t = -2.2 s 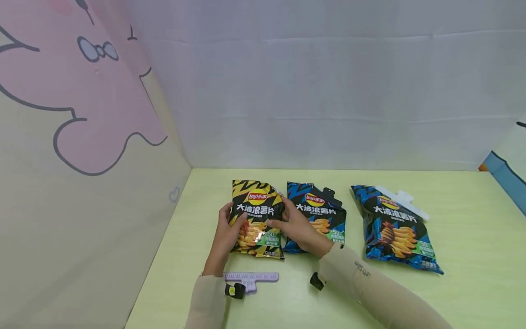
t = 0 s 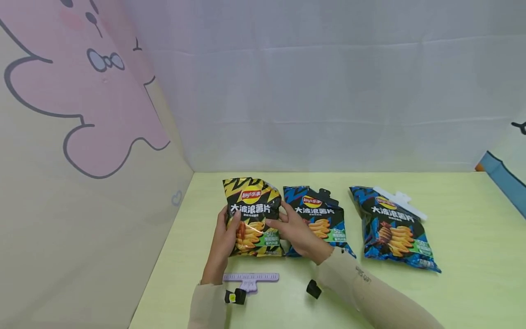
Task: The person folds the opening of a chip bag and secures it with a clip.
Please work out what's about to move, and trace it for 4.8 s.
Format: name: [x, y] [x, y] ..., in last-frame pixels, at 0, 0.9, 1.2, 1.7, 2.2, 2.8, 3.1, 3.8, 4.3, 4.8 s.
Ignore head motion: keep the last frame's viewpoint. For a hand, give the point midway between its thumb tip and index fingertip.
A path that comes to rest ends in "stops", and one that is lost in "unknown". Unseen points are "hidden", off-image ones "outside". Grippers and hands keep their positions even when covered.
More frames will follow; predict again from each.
yellow and black chip bag: [253, 218] [280, 210] [289, 217] [300, 230] [314, 235] [315, 251] [313, 256] [317, 267] [319, 268] [318, 271]
left hand: [232, 208] [256, 202] [263, 207] [277, 222] [291, 226] [297, 239] [296, 245] [296, 247] [296, 241] [300, 208]
right hand: [273, 210] [307, 204] [321, 212] [335, 228] [350, 237] [350, 248] [345, 250] [346, 249] [351, 246] [350, 245]

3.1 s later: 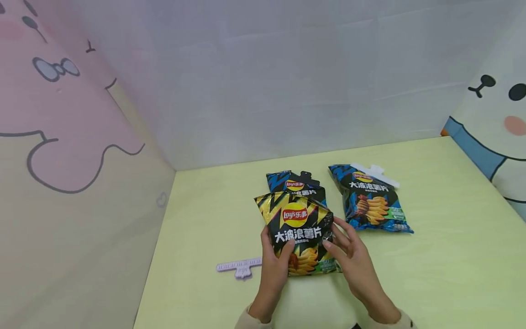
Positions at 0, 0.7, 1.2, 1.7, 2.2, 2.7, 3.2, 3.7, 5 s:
yellow and black chip bag: [298, 236] [302, 245] [304, 247] [303, 249] [305, 249] [306, 251] [305, 248] [305, 246] [305, 243]
left hand: [281, 228] [281, 230] [281, 224] [281, 193] [304, 208] [305, 212] [307, 211] [307, 212] [303, 209]

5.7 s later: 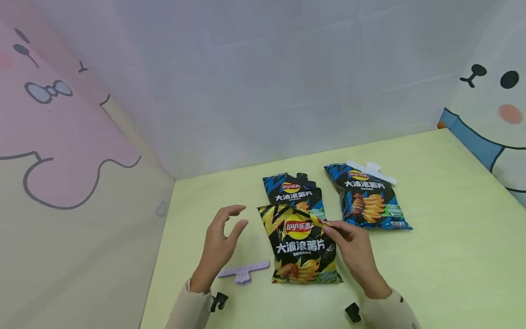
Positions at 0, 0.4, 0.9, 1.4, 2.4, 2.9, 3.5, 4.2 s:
purple bag clip: [243, 271] [245, 270] [244, 265] [242, 257] [232, 244] [219, 223] [234, 211] [268, 204]
left hand: [247, 215] [256, 273] [248, 260] [242, 248] [229, 244] [216, 226] [230, 213] [264, 202]

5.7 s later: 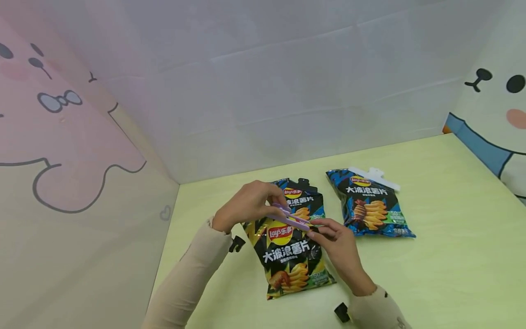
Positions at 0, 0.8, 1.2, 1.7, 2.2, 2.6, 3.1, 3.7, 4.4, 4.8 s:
yellow and black chip bag: [288, 255] [284, 256] [283, 256] [284, 253] [283, 254] [283, 253] [280, 254] [267, 244] [248, 220] [238, 212]
purple bag clip: [286, 217] [285, 216] [283, 214] [283, 213] [282, 213] [282, 213] [279, 213] [267, 204] [251, 182] [242, 176]
left hand: [285, 213] [288, 214] [287, 212] [248, 195] [258, 253] [271, 259] [269, 258] [253, 253] [228, 236] [217, 228]
right hand: [308, 228] [305, 229] [304, 227] [305, 228] [305, 228] [306, 227] [302, 227] [290, 217] [271, 196] [260, 190]

